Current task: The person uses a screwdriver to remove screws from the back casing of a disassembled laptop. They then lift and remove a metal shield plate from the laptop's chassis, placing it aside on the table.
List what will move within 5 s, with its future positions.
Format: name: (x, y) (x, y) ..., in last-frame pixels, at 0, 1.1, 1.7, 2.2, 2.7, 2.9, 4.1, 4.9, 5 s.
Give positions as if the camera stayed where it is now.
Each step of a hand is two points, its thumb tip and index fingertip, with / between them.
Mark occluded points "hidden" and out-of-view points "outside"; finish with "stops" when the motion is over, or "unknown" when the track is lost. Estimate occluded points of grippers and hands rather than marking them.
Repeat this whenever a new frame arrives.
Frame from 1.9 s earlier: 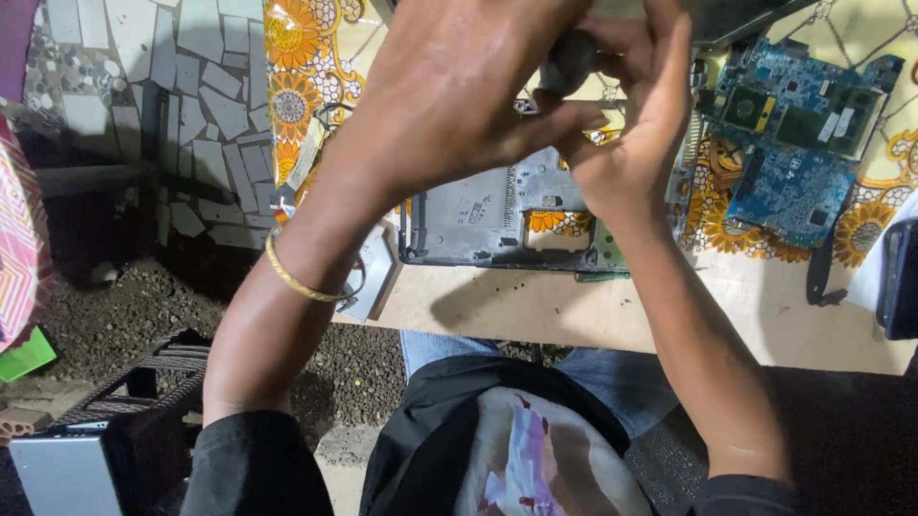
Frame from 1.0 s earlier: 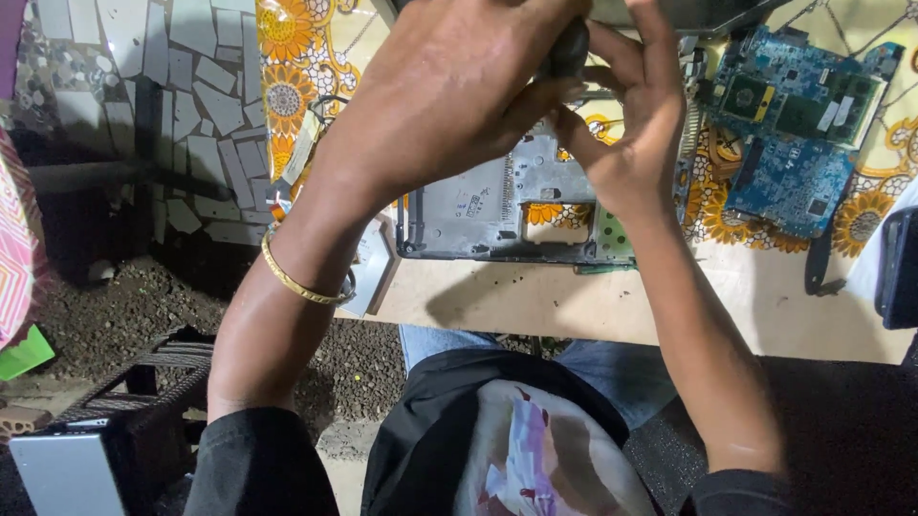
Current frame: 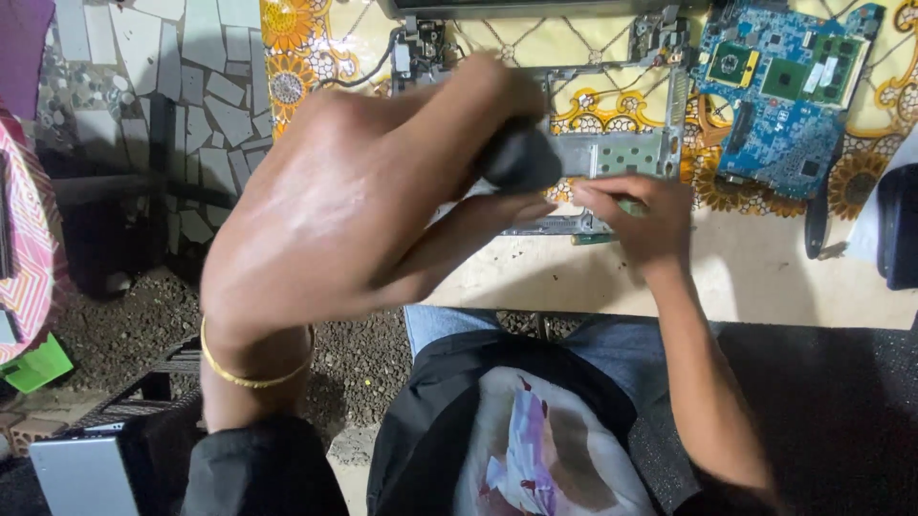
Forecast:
large screwdriver with blue and black handle: (519, 158) (287, 274) (481, 331) (501, 320) (504, 315) (487, 315) (495, 306) stops
small silver metal shield plate: hidden (526, 93) (526, 93) (527, 95) (484, 144) (361, 224) (347, 223) stops
small black rectangular laptop part: hidden hidden hidden hidden (518, 90) (518, 90) (524, 96) (369, 203) (355, 211)
left hand: (550, 197)/(503, 143) (212, 236)/(276, 231) (509, 336)/(497, 335) (521, 323)/(507, 326) (524, 315)/(510, 320) (512, 310)/(503, 314) (514, 304)/(506, 309) stops
right hand: (577, 190)/(578, 185) (627, 268)/(642, 249) (544, 136)/(548, 131) (528, 111)/(534, 90) (484, 163)/(491, 146) (380, 240)/(375, 219) (535, 106)/(531, 86) (371, 200)/(364, 202) (359, 212)/(352, 207)

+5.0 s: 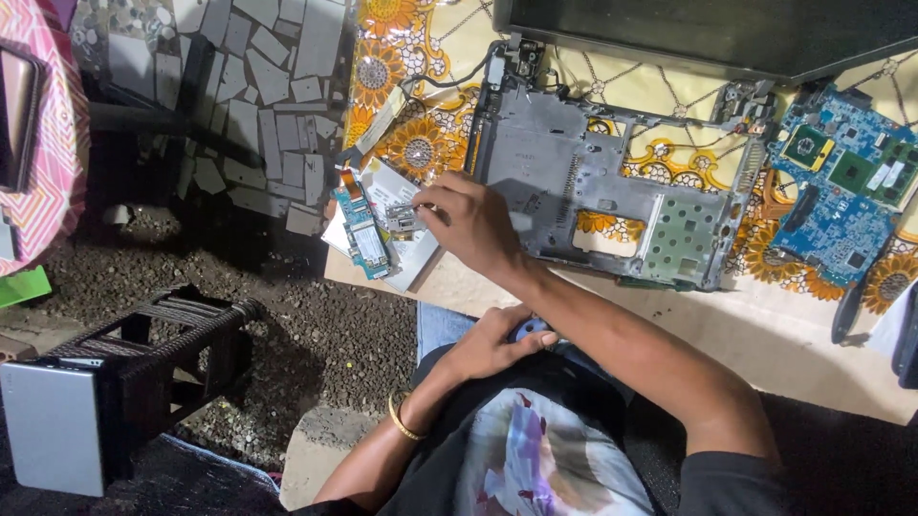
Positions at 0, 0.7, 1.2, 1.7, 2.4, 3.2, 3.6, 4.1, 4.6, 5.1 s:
large screwdriver with blue and black handle: (532, 330) (521, 336) (498, 311) (718, 232) (734, 256) (760, 268) (776, 269) (810, 308) hidden hidden
left hand: (558, 330)/(542, 332) (555, 334)/(542, 337) (483, 326)/(500, 293) (710, 220)/(739, 223) (771, 256)/(765, 273) (797, 269)/(790, 288) (820, 275)/(810, 289) (839, 367)/(813, 328) (827, 294)/(753, 279) (758, 292)/(747, 330)
right hand: (421, 211)/(416, 205) (489, 266)/(488, 259) (707, 312)/(703, 313) (726, 290)/(736, 292) (717, 286)/(723, 293) (718, 285)/(726, 293) (716, 285)/(724, 291) (731, 301)/(723, 324) (708, 310)/(711, 320) (849, 326)/(818, 308)

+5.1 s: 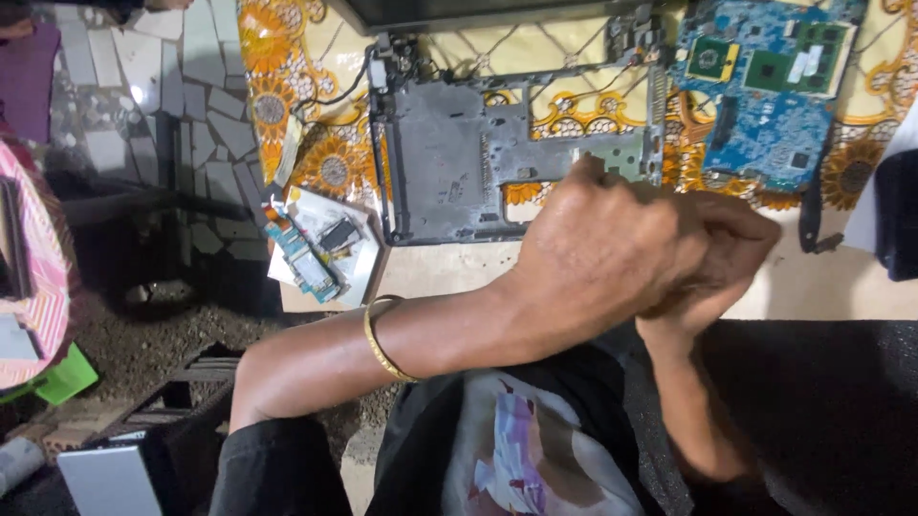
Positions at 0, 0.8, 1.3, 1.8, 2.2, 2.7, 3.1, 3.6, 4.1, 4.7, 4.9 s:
left hand: (641, 222)/(633, 265) (645, 224)/(657, 217) (649, 235)/(662, 212) (676, 246)/(667, 192) (670, 283)/(680, 182) (630, 228)/(653, 222) (629, 233)/(671, 197) (645, 259)/(669, 216) (631, 238)/(656, 219) (631, 237)/(647, 220) (628, 248)/(663, 224)
right hand: (761, 230)/(724, 220) (651, 271)/(713, 130) (638, 282)/(697, 137) (623, 278)/(678, 140) (647, 280)/(685, 153) (629, 260)/(689, 142) (626, 269)/(688, 141) (630, 259)/(688, 145) (627, 265)/(661, 167) (619, 274)/(666, 161) (618, 261)/(676, 157)

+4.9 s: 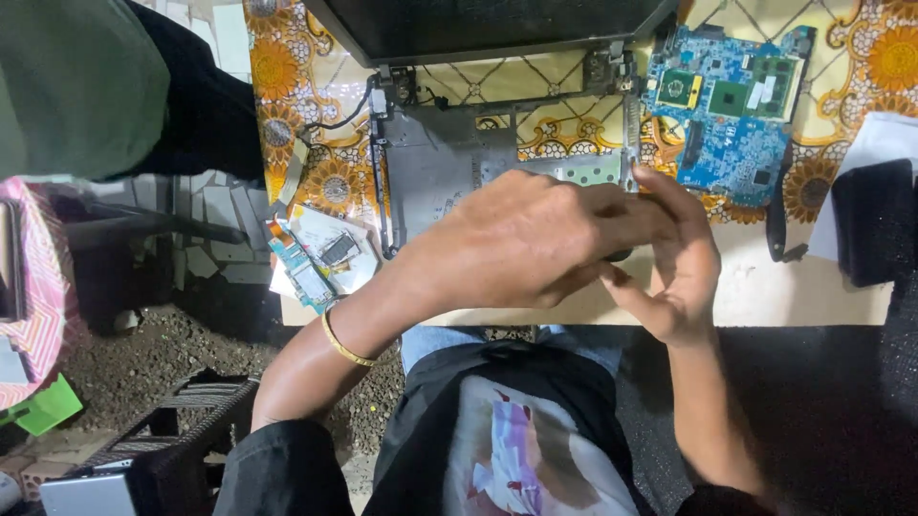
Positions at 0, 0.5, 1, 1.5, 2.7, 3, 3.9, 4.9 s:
large screwdriver with blue and black handle: (618, 252) (620, 245) (621, 229) (620, 209) (560, 200) (522, 134) (588, 122) (615, 81)
left hand: (611, 252)/(641, 230) (629, 278)/(633, 200) (633, 240)/(632, 184) (629, 223)/(619, 175) (597, 221)/(540, 192) (562, 159)/(526, 109) (605, 145)/(602, 109) (631, 104)/(628, 74)
right hand: (604, 266)/(651, 173) (600, 272)/(655, 173) (623, 258)/(659, 172) (601, 246)/(620, 259) (681, 268)/(667, 301) (722, 256)/(705, 284) (683, 245)/(670, 261) (685, 240)/(672, 256)

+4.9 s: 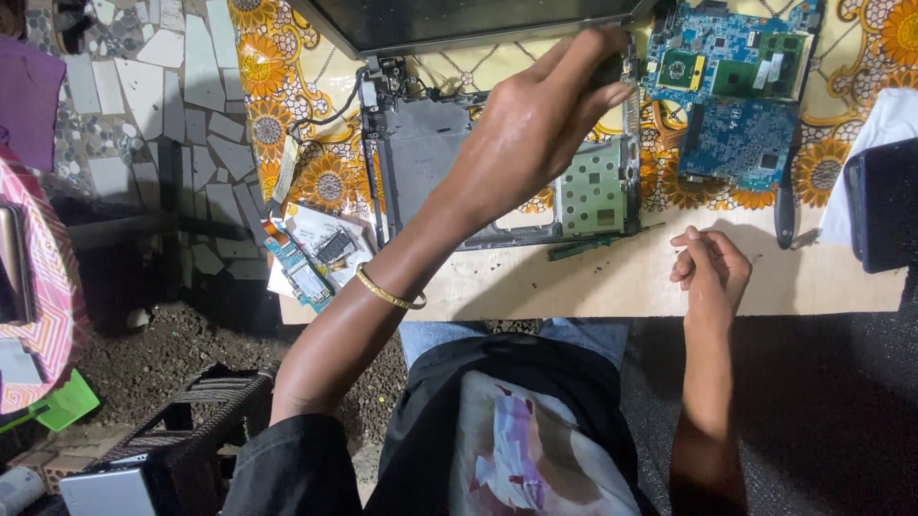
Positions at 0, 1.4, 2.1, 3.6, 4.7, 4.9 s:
large screwdriver with blue and black handle: (607, 69) (630, 139) hidden hidden (613, 139) (618, 142)
left hand: (624, 93)/(620, 61) (675, 137)/(634, 112) (654, 126)/(619, 95) (667, 124)/(644, 75) (598, 135)/(656, 98) (616, 161)/(623, 91)
right hand: (690, 228)/(676, 246) (618, 198)/(652, 148) (599, 162)/(674, 58) (601, 178)/(682, 34) (596, 168)/(669, 57) (606, 182)/(655, 65)

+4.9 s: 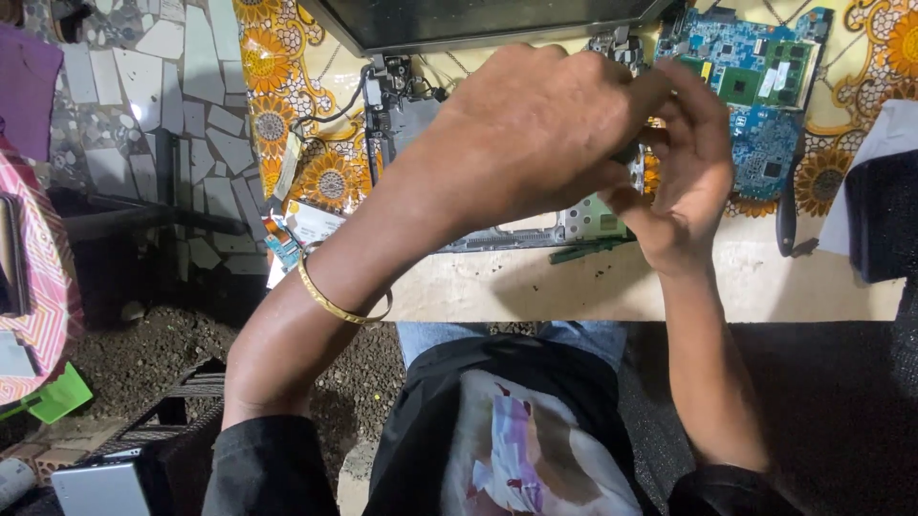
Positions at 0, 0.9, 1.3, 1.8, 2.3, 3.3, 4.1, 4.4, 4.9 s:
large screwdriver with blue and black handle: (625, 151) hidden hidden hidden (668, 159) hidden hidden hidden (596, 185)
left hand: (623, 170)/(633, 100) (641, 150)/(633, 113) (625, 152)/(660, 87) (644, 147)/(637, 111) (634, 133)/(657, 117) (641, 141)/(613, 88) (582, 166)/(606, 120) (655, 210)/(605, 137) (622, 218)/(581, 146)
right hand: (612, 190)/(666, 75) (595, 175)/(622, 146) (596, 171)/(625, 137) (593, 174)/(639, 133) (590, 158)/(656, 80) (607, 166)/(624, 109) (589, 187)/(595, 201) (633, 191)/(633, 190) (688, 265)/(697, 257)

